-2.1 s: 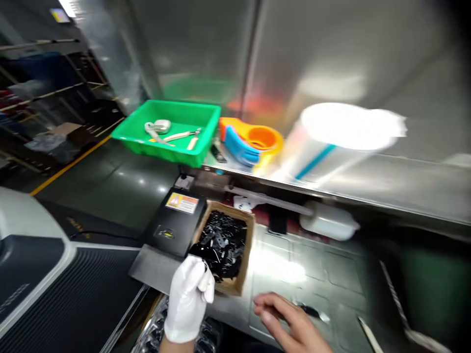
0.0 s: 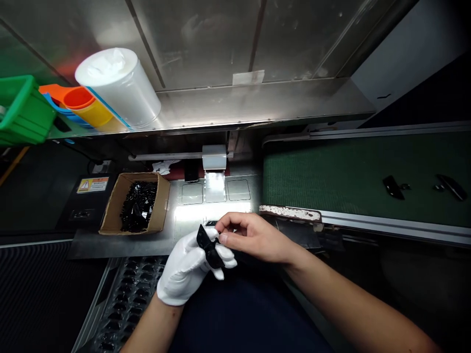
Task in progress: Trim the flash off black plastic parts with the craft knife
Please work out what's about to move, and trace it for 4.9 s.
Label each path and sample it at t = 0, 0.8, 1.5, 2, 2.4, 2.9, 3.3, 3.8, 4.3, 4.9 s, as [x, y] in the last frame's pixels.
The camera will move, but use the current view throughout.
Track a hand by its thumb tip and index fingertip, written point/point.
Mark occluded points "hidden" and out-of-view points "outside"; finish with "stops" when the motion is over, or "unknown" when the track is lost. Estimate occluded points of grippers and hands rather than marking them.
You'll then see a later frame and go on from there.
black plastic part: [209, 248] [159, 231] [73, 264] [112, 262] [155, 260] [235, 257] [205, 270] [195, 265] [199, 248] [221, 252]
craft knife: hidden hidden hidden [252, 223] [236, 228] [235, 241] [215, 252] [211, 256] [218, 257] [226, 223]
left hand: [204, 247]/[217, 233] [159, 239]/[166, 225] [64, 268]/[81, 253] unknown
right hand: [218, 238]/[217, 237] [167, 237]/[172, 236] [127, 208]/[121, 202] [236, 233]/[239, 229] [242, 233]/[243, 229] [262, 253]/[243, 244] [223, 260]/[217, 260] [218, 263]/[215, 264] [230, 260]/[212, 254] [247, 227]/[227, 218]

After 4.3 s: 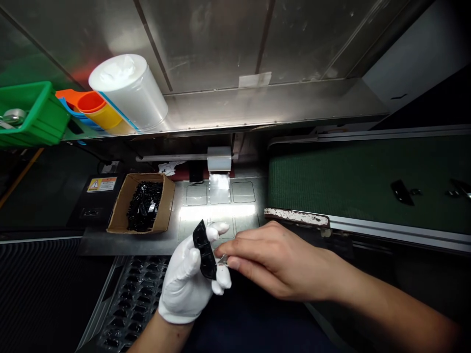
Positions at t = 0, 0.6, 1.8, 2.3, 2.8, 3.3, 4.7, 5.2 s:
black plastic part: [205, 250] [227, 255] [252, 252] [287, 227] [301, 233] [290, 235] hidden hidden
craft knife: [223, 260] [234, 225] [255, 226] [308, 241] [308, 245] [293, 246] [252, 226] [260, 230]
left hand: [199, 246]/[215, 231] [223, 253]/[240, 238] [255, 248]/[263, 240] [283, 226]/[286, 213] [299, 231]/[300, 216] [295, 237]/[287, 217] unknown
right hand: [235, 263]/[217, 257] [253, 230]/[233, 221] [276, 227]/[263, 223] [346, 251]/[323, 241] [348, 252]/[327, 247] [331, 254]/[321, 252] [255, 236]/[253, 227] [296, 262]/[301, 262]

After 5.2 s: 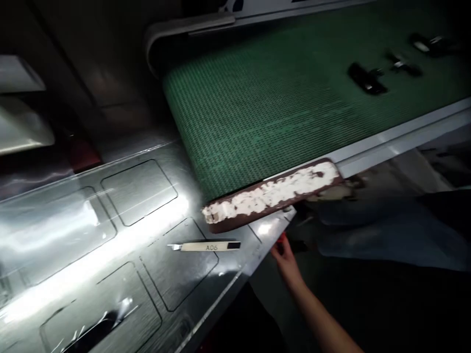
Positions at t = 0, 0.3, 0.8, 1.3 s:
red air blow gun: [280, 242] [265, 259] [204, 328] [185, 296]

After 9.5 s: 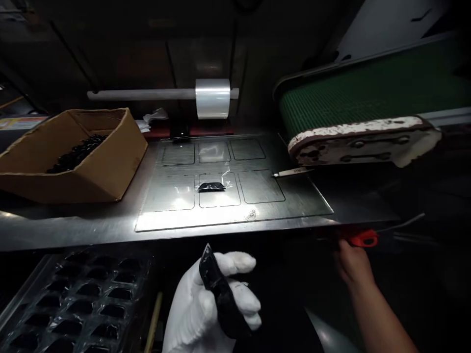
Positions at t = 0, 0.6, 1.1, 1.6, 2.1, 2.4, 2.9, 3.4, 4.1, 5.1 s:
black plastic part: [222, 294] [226, 273] [221, 269] [244, 278] [237, 272] [230, 263] [209, 254] [209, 255] [208, 249] [216, 192]
red air blow gun: hidden hidden [299, 301] [431, 270] [364, 241] stops
left hand: [215, 282]/[233, 262] [229, 276]/[229, 272] [220, 263]/[221, 262] [241, 271]/[240, 258] [229, 274]/[231, 254] [223, 267]/[222, 244] [204, 256]/[201, 239] [217, 258]/[212, 243] [200, 242]/[205, 232] [210, 228]/[207, 211]

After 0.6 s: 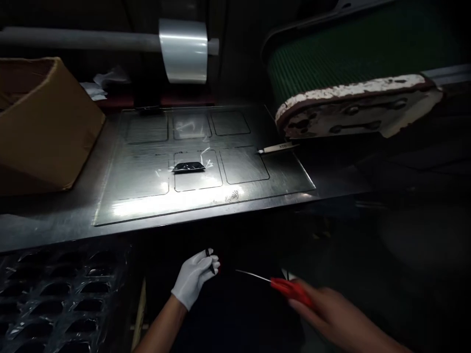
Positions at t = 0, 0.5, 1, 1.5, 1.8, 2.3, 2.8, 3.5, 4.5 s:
black plastic part: [209, 253] [205, 250] [223, 263] [209, 272] [203, 257] [179, 248] [180, 249] [176, 243] [189, 172]
red air blow gun: hidden [277, 271] [392, 234] [337, 212] stops
left hand: [212, 256]/[212, 252] [203, 245]/[205, 243] [220, 258]/[220, 243] [199, 276]/[204, 247] [194, 263]/[194, 236] [173, 251]/[170, 231] [189, 251]/[183, 234] [165, 236]/[173, 222] [181, 217]/[179, 196]

